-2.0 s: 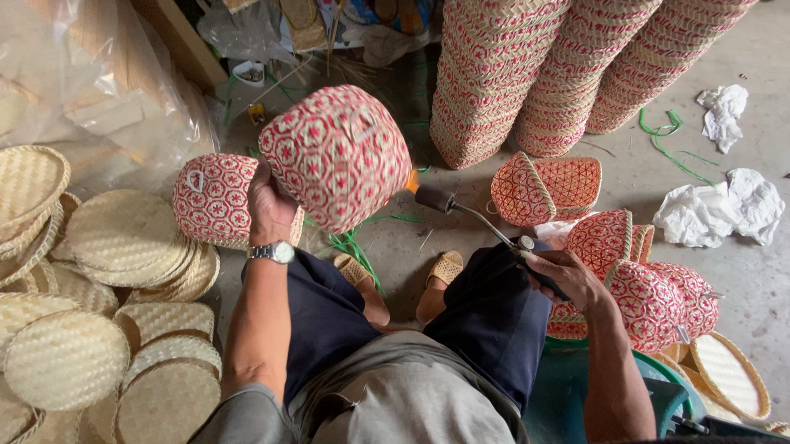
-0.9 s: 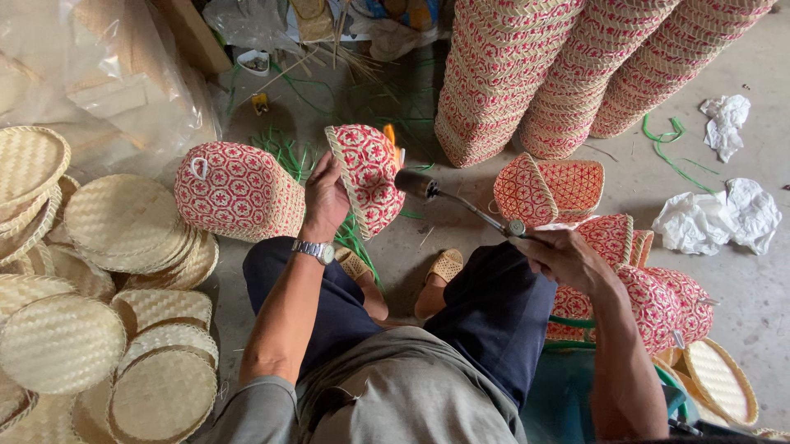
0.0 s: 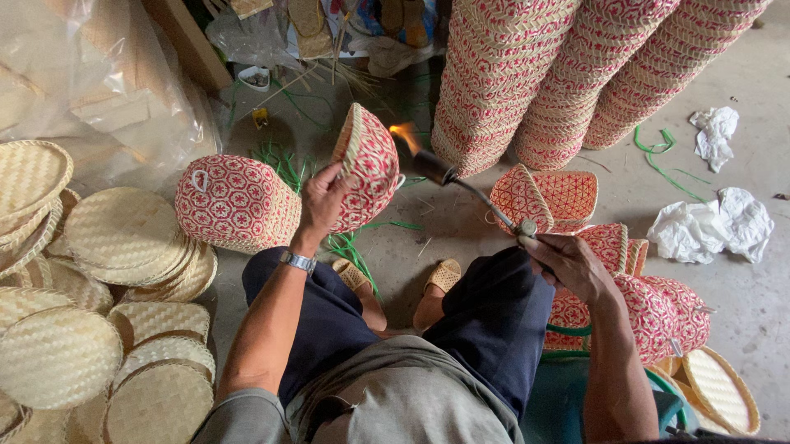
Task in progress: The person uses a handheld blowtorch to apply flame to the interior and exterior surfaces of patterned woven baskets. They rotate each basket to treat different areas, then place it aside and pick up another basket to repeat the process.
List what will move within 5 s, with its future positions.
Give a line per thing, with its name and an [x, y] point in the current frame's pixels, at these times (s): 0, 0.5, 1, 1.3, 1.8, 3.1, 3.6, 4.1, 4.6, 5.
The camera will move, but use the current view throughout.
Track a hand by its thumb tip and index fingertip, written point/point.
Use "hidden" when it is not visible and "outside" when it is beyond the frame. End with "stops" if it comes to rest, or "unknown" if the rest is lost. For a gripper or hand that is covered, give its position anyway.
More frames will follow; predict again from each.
handheld gas blowtorch: [494, 207] [485, 207] [436, 173] [463, 152] [483, 168] [431, 202] [440, 204] [471, 207] [456, 201] [436, 188]
red patterned woven basket: [365, 166] [330, 152] [376, 165] [401, 185] [440, 226] [395, 196] [381, 186] [365, 173] [356, 168] [385, 167]
left hand: [350, 180]/[356, 170] [362, 215]/[372, 201] [400, 238]/[406, 228] [442, 254]/[449, 240] [415, 193]/[390, 152] [366, 232]/[361, 224] [356, 224]/[341, 206] [342, 217]/[337, 205] [338, 214]/[334, 198] [374, 223]/[364, 208]
right hand: [527, 241]/[532, 265] [515, 235]/[525, 262] [467, 212]/[476, 218] [459, 216]/[489, 223] [499, 222]/[513, 215] [456, 238]/[465, 233] [463, 238]/[470, 232] [490, 240]/[500, 243] [482, 241]/[485, 232] [463, 227]/[465, 221]

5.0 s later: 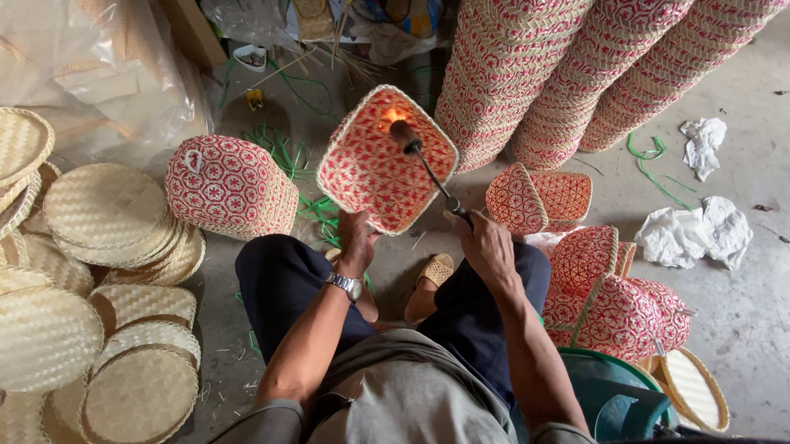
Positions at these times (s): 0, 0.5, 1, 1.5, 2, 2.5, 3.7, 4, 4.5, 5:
handheld gas blowtorch: [438, 184] [435, 210] [434, 220] [453, 200] [472, 203] [475, 206] [496, 189] [500, 209] [476, 233] [473, 228]
red patterned woven basket: [386, 159] [383, 141] [350, 120] [343, 131] [345, 135] [355, 148] [367, 164] [374, 158] [340, 172] [341, 180]
left hand: [372, 216]/[363, 200] [368, 198]/[353, 185] [344, 182]/[326, 170] [343, 194]/[323, 185] [331, 188]/[322, 178] [323, 183]/[320, 171] [336, 196]/[299, 172] [359, 202]/[351, 185] [335, 183]/[322, 179] [326, 159]/[326, 148]
right hand: [464, 224]/[465, 218] [458, 236]/[465, 234] [466, 248]/[472, 247] [474, 232]/[481, 233] [493, 237]/[500, 247] [498, 243]/[503, 253] [511, 233]/[513, 252] [517, 245]/[526, 272] [498, 262]/[507, 287] [505, 254]/[509, 279]

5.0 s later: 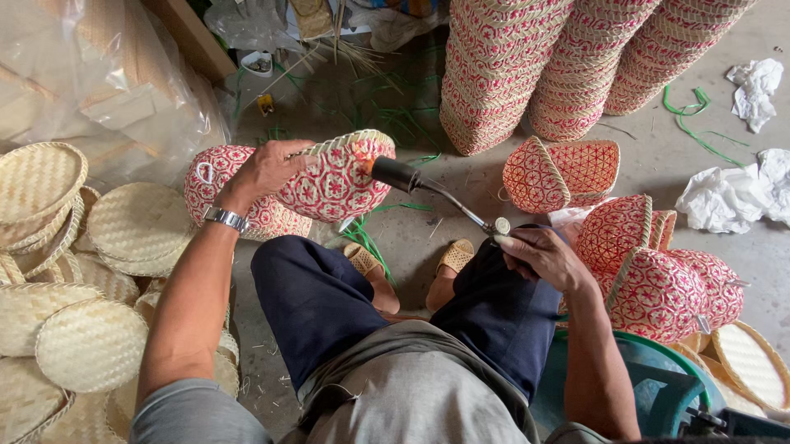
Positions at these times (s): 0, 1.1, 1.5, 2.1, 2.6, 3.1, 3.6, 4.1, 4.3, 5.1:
handheld gas blowtorch: [469, 213] [459, 214] [487, 190] [470, 176] [471, 176] [472, 172] [491, 162] [610, 193] [607, 197] [606, 209]
red patterned woven basket: [333, 176] [323, 139] [257, 131] [190, 168] [200, 173] [194, 165] [200, 171] stops
red patterned woven basket: [535, 176] [535, 176] [535, 176] [535, 176] [535, 176] [535, 176] [535, 176] [535, 176] [535, 176] [485, 178]
left hand: [315, 157]/[316, 146] [285, 170]/[301, 153] [229, 184]/[237, 169] [178, 218]/[185, 197] [171, 195]/[149, 212] [226, 176]/[161, 145] [223, 177]/[163, 147] [382, 175]/[385, 154] [468, 184]/[474, 164] [460, 192]/[463, 194]
right hand: [503, 238]/[510, 262] [490, 243]/[496, 263] [512, 233]/[518, 258] [503, 220]/[507, 240] [499, 217]/[503, 237] [501, 219]/[499, 227] [509, 214]/[511, 230] [578, 234]/[558, 246] [570, 237]/[552, 249] [575, 244]/[571, 248]

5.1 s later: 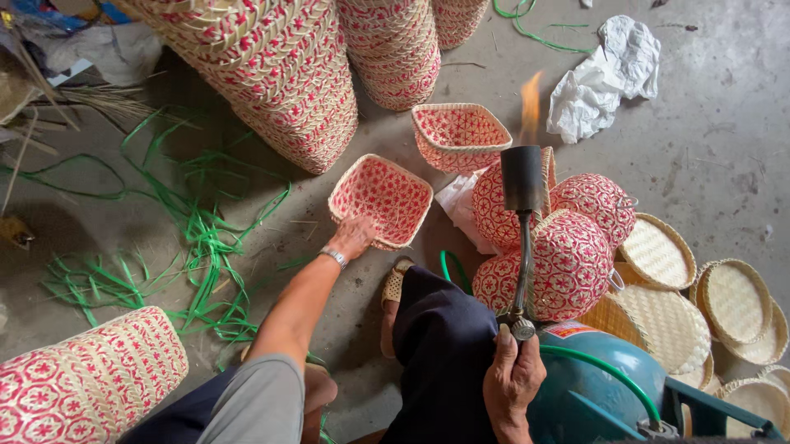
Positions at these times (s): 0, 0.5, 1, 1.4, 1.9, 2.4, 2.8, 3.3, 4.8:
handheld gas blowtorch: [525, 265] [467, 280] [330, 441] outside outside outside outside outside outside
red patterned woven basket: [380, 200] [220, 290] outside outside outside outside outside outside [20, 419]
left hand: [360, 237]/[365, 236] [220, 305]/[215, 301] outside outside outside outside outside outside outside
right hand: [507, 329]/[504, 330] [480, 347]/[478, 355] outside outside outside outside outside outside outside

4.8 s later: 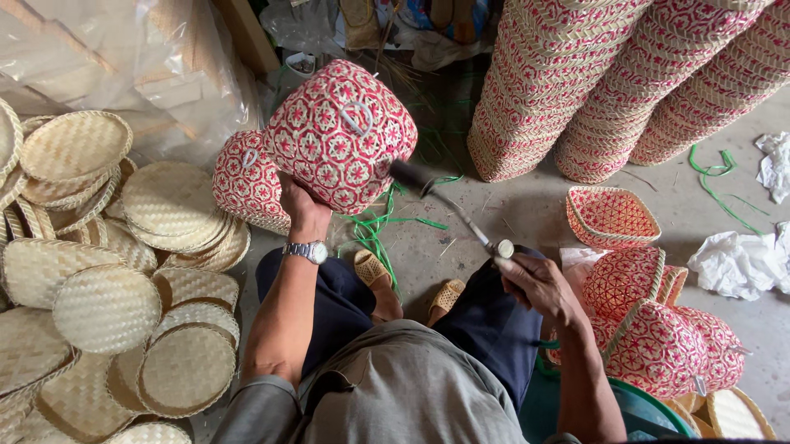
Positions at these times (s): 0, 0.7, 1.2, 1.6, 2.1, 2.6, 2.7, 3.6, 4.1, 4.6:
handheld gas blowtorch: [473, 227] [500, 214] [488, 209] [489, 206] [469, 216] [475, 222] [472, 215] [472, 226] [504, 217] [516, 205]
red patterned woven basket: [341, 136] [346, 152] [356, 182] [359, 177] [371, 165] [365, 165] [360, 163] [347, 154] [345, 144] [358, 167]
left hand: [279, 164]/[295, 155] [270, 145]/[287, 170] [316, 166]/[315, 188] [323, 171]/[325, 187] [342, 178]/[353, 181] [334, 176]/[336, 172] [331, 177]/[336, 171] [300, 176]/[308, 164] [281, 168]/[289, 156] [323, 171]/[327, 164]
right hand: [501, 259]/[505, 284] [530, 248]/[532, 274] [522, 232]/[527, 258] [517, 231]/[522, 256] [503, 244]/[508, 258] [506, 249]/[515, 271] [506, 246]/[515, 265] [504, 251]/[515, 275] [531, 249]/[536, 276] [546, 236]/[549, 262]

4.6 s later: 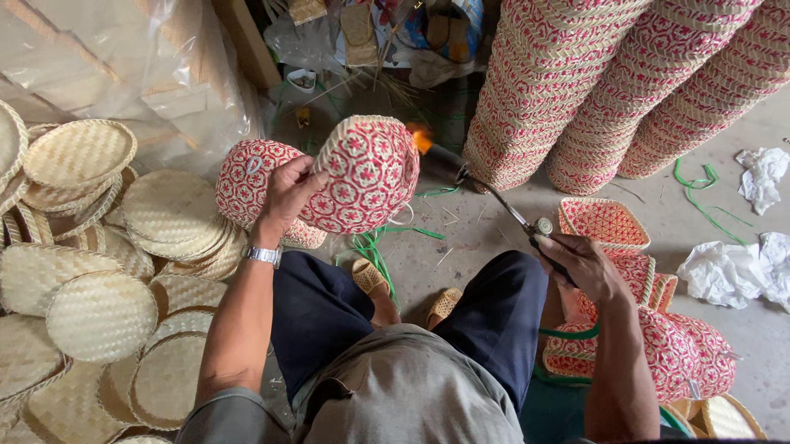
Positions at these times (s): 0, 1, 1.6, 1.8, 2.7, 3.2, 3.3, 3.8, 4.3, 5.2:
handheld gas blowtorch: [512, 211] [438, 159] [487, 156] [487, 145] [462, 167] [412, 229] [407, 229] [445, 199] [437, 200] [432, 216]
red patterned woven basket: [359, 174] [386, 167] [390, 179] [402, 192] [431, 262] [409, 198] [404, 196] [389, 204] [387, 195] [371, 165]
left hand: [325, 177]/[329, 170] [386, 241]/[389, 233] [421, 252]/[415, 242] [435, 256]/[438, 243] [383, 257]/[388, 250] [372, 231]/[369, 226] [372, 231]/[360, 221] [363, 234]/[357, 217] [364, 235]/[355, 219] [350, 219]/[335, 200]
right hand: [541, 241]/[544, 266] [470, 193]/[484, 215] [473, 215]/[494, 223] [474, 206]/[491, 212] [486, 217]/[497, 209] [439, 262]/[454, 260] [439, 258]/[456, 257] [461, 236]/[471, 234] [450, 237]/[466, 242] [453, 248]/[468, 254]

